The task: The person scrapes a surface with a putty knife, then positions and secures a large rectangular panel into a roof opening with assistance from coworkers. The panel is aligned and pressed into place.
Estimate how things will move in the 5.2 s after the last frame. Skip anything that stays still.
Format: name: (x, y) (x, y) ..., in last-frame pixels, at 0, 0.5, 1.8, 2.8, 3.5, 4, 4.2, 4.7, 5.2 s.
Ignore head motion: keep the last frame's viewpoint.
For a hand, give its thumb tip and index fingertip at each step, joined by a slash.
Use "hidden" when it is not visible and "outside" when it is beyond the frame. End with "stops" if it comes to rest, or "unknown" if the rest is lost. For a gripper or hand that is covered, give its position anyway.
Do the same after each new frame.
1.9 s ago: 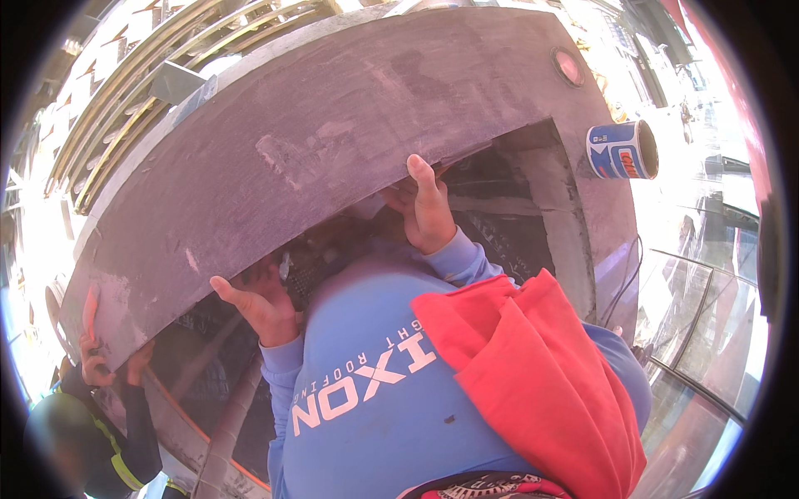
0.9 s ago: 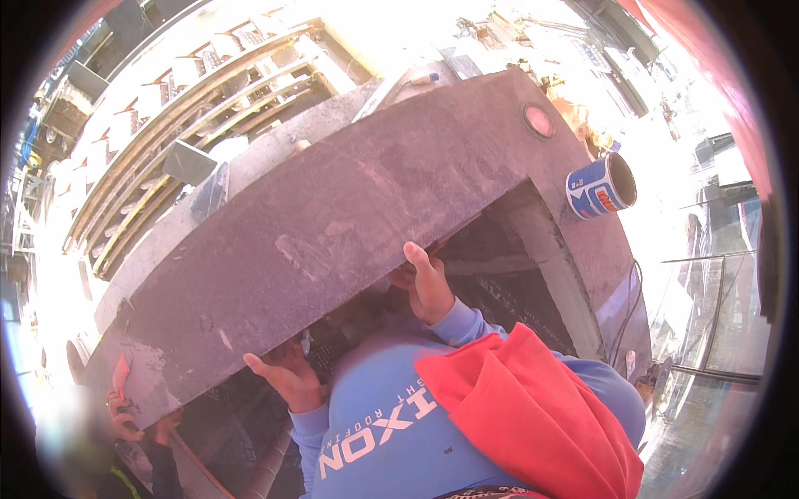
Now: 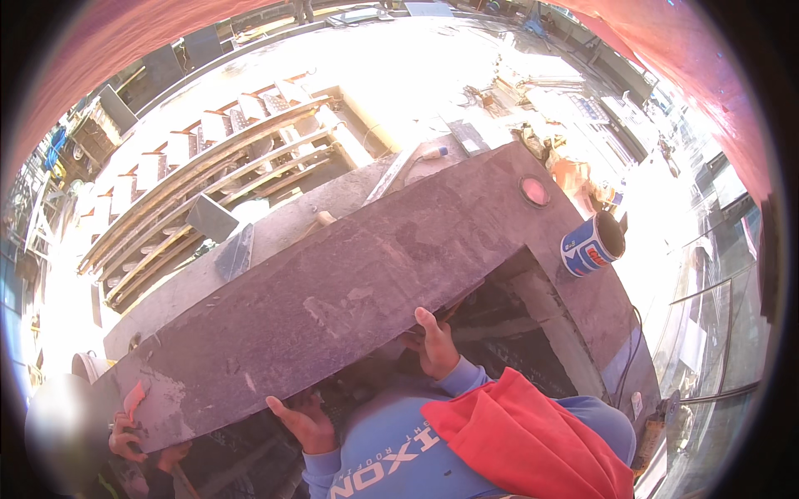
large gray rectangular panel: (331, 306) (332, 305) (286, 322) (286, 319) (285, 322) (284, 321) (287, 325) (284, 338) (339, 314)
left hand: (264, 400)/(274, 378) (265, 400)/(278, 378) (281, 387)/(288, 376) (281, 381)/(290, 376) (281, 383)/(289, 374) (283, 387)/(288, 376) (279, 389)/(287, 377) (275, 396)/(282, 380) (260, 403)/(275, 379)
right hand: (419, 308)/(411, 303) (420, 308)/(411, 302) (443, 291)/(419, 295) (440, 287)/(420, 290) (437, 290)/(416, 294) (441, 290)/(415, 295) (444, 291)/(419, 292) (443, 297)/(418, 296) (421, 310)/(409, 305)

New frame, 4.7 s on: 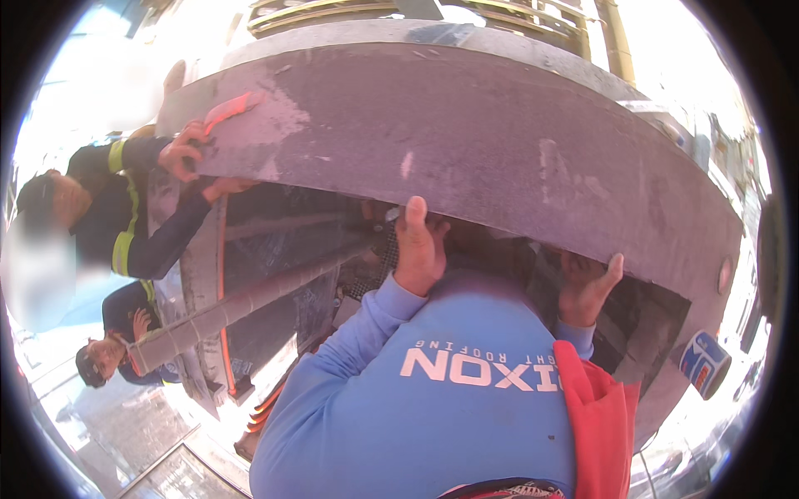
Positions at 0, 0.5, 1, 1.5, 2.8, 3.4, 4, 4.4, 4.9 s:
large gray rectangular panel: (464, 147) (540, 176) (532, 157) (535, 146) (543, 142) (547, 144) (552, 144) (561, 155) (548, 150)
left hand: (410, 198)/(422, 184) (386, 193)/(415, 177) (382, 187)/(414, 175) (384, 183)/(415, 171) (385, 185)/(418, 175) (384, 180)/(420, 175) (400, 184)/(414, 169) (448, 225)/(427, 177) (402, 189)/(434, 177)
right hand: (625, 259)/(600, 230) (607, 251)/(591, 230) (606, 247)/(585, 229) (602, 244)/(584, 231) (598, 240)/(578, 244) (589, 231)/(566, 230) (591, 231)/(566, 230) (607, 241)/(585, 231) (604, 238)/(580, 237)

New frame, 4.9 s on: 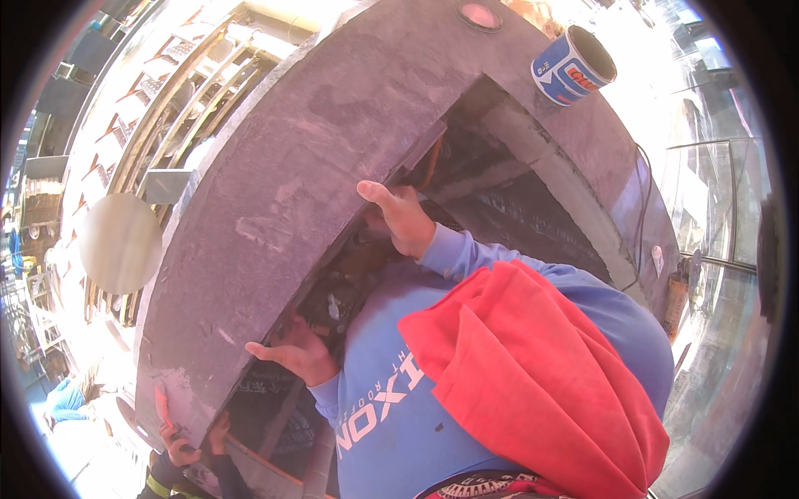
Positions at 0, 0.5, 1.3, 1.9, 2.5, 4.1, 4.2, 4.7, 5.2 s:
large gray rectangular panel: (262, 210) (235, 263) (246, 255) (239, 257) (237, 258) (237, 249) (236, 252) stops
left hand: (246, 346)/(261, 306) (260, 327)/(269, 308) (263, 317)/(274, 303) (267, 324)/(277, 304) (262, 328)/(271, 303) (264, 320)/(277, 304) (265, 320)/(278, 304) (263, 325)/(273, 304) (261, 331)/(271, 308)
right hand: (360, 180)/(363, 195) (385, 163)/(362, 169) (388, 151)/(371, 160) (387, 158)/(366, 167) (385, 159)/(365, 173) (393, 149)/(381, 164) (391, 151)/(378, 169) (389, 155)/(372, 175) (387, 160)/(370, 172)

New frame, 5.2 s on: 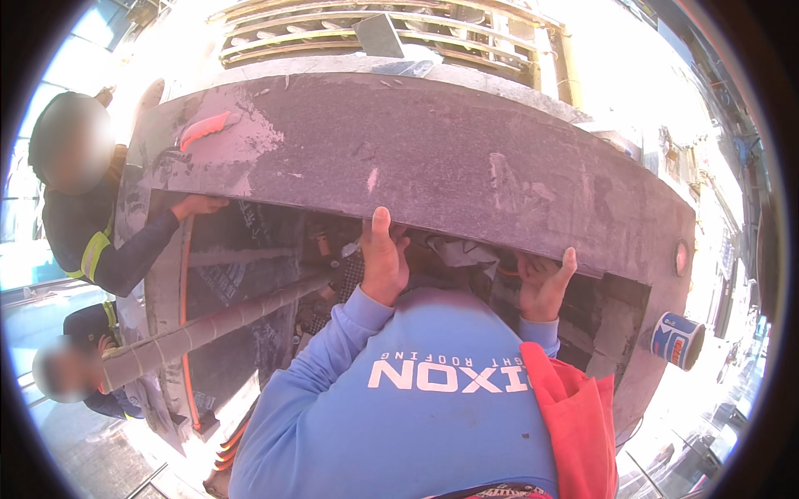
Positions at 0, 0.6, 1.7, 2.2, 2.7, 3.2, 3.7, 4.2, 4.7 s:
large gray rectangular panel: (427, 152) (468, 163) (485, 172) (487, 170) (424, 151) (424, 149) (493, 181) (491, 172) (504, 165)
left hand: (378, 210)/(384, 204) (364, 207)/(374, 200) (349, 207)/(376, 196) (355, 209)/(379, 191) (377, 211)/(385, 205) (378, 210)/(384, 205) (359, 207)/(378, 193) (364, 208)/(381, 193) (379, 201)/(384, 202)
right hand: (571, 251)/(543, 237) (566, 249)/(544, 238) (557, 245)/(539, 238) (556, 245)/(539, 237) (575, 251)/(540, 239) (578, 252)/(547, 235) (561, 247)/(541, 236) (558, 244)/(537, 240) (553, 240)/(531, 253)

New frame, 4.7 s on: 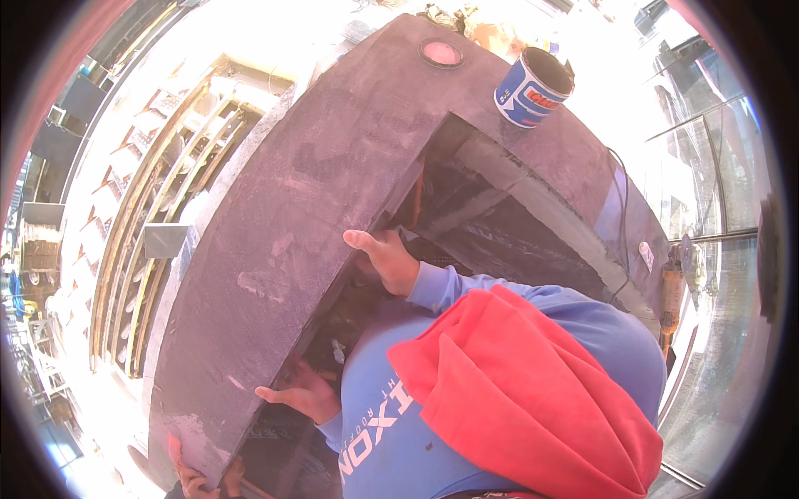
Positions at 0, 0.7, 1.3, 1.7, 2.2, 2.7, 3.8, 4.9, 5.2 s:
large gray rectangular panel: (262, 256) (262, 252) (263, 250) (267, 261) (264, 261) (265, 265) (242, 304) (241, 301) (240, 310)
left hand: (255, 383)/(271, 358) (253, 392)/(269, 359) (260, 388)/(266, 359) (295, 365)/(265, 370) (302, 365)/(264, 374) (267, 384)/(273, 357) (266, 367)/(273, 354) (269, 370)/(275, 352) (267, 376)/(274, 353)
right hand: (347, 231)/(359, 249) (344, 231)/(355, 248) (351, 227)/(355, 240) (353, 226)/(355, 237) (356, 227)/(356, 238) (354, 225)/(350, 229) (375, 195)/(355, 210) (377, 195)/(359, 211) (371, 204)/(361, 218)

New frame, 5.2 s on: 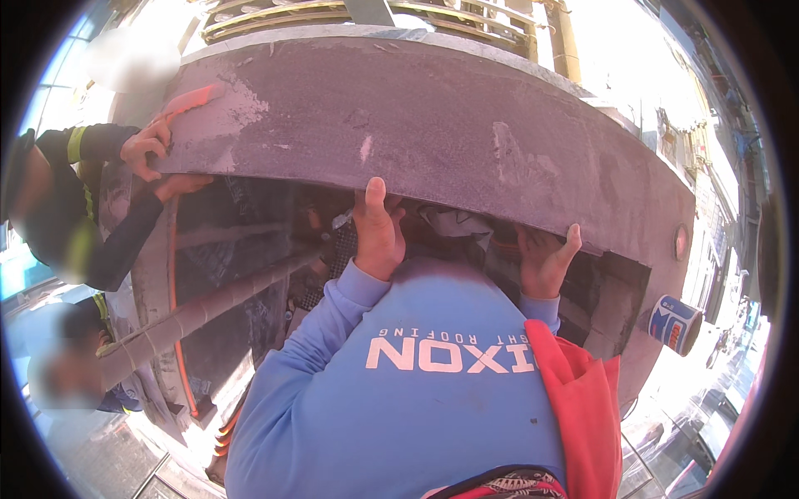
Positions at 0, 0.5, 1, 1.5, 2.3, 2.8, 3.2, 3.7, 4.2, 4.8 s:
large gray rectangular panel: (422, 122) (470, 137) (489, 151) (425, 136) (433, 130) stops
left hand: (370, 179)/(380, 173) (352, 181)/(368, 168) (356, 177)/(381, 160) (371, 180)/(378, 175) (377, 178)/(384, 174) stops

